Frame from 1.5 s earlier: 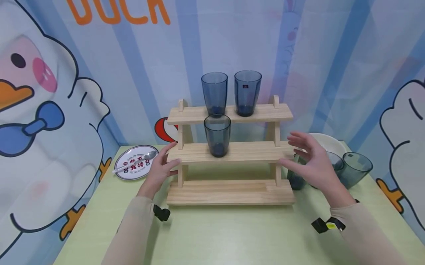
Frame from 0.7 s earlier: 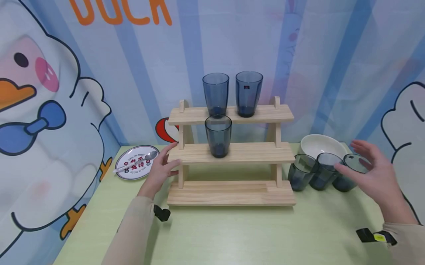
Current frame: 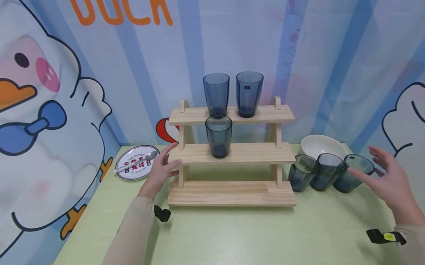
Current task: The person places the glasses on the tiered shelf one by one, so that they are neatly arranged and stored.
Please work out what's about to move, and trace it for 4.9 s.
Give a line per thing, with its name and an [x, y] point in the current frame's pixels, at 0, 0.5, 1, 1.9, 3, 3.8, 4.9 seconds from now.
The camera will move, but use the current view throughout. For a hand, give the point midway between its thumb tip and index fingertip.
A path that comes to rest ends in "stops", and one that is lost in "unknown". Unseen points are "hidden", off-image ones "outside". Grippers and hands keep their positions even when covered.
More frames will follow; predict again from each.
blue-gray drinking glass: [353, 173] [353, 173] [353, 173] [356, 175] [372, 164] [338, 148] [278, 140]
right hand: [349, 154] [347, 159] [341, 161] [345, 164] [360, 153] [329, 139] [270, 131]

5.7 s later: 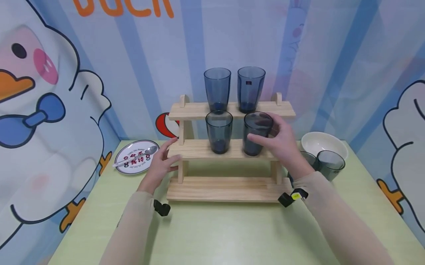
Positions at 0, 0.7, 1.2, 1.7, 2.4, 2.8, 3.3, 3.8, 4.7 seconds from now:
right hand: [251, 124] [246, 121] [247, 122] [253, 126] [277, 133] [299, 134] [319, 143] [323, 153] [319, 157]

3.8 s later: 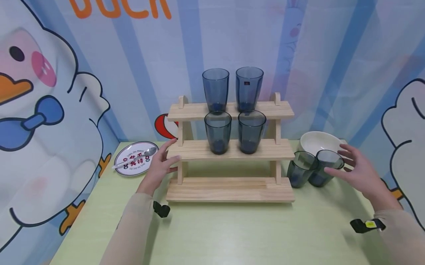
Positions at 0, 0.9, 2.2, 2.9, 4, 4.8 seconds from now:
blue-gray drinking glass: [325, 168] [325, 168] [331, 174] [345, 175] [309, 169] [265, 170]
right hand: [323, 153] [318, 156] [323, 161] [336, 160] [301, 158] [258, 160]

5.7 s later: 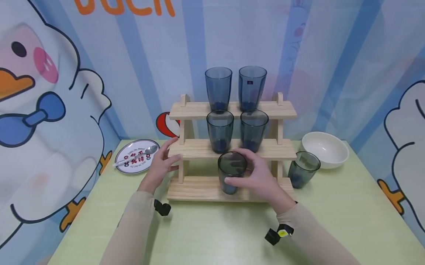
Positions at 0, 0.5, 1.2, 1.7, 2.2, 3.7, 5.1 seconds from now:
blue-gray drinking glass: [232, 172] [225, 175] [222, 176] stops
right hand: [227, 162] [220, 166] [218, 166] [219, 166] [233, 168] [299, 159] [296, 162]

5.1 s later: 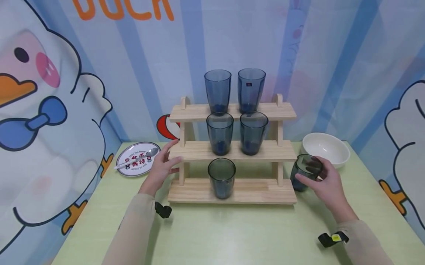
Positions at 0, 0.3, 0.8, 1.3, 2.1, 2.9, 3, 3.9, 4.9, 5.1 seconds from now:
blue-gray drinking glass: [305, 172] [308, 176] [318, 178] [320, 177] [291, 177] [268, 177] [266, 177] [258, 177] stops
right hand: [297, 163] [300, 164] [309, 166] [311, 165] [283, 166] [262, 168] [260, 168] [252, 168] stops

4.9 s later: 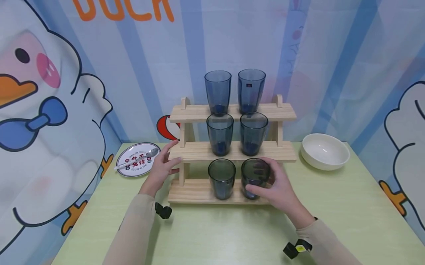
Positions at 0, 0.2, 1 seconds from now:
right hand: [249, 169] [249, 169] [263, 172]

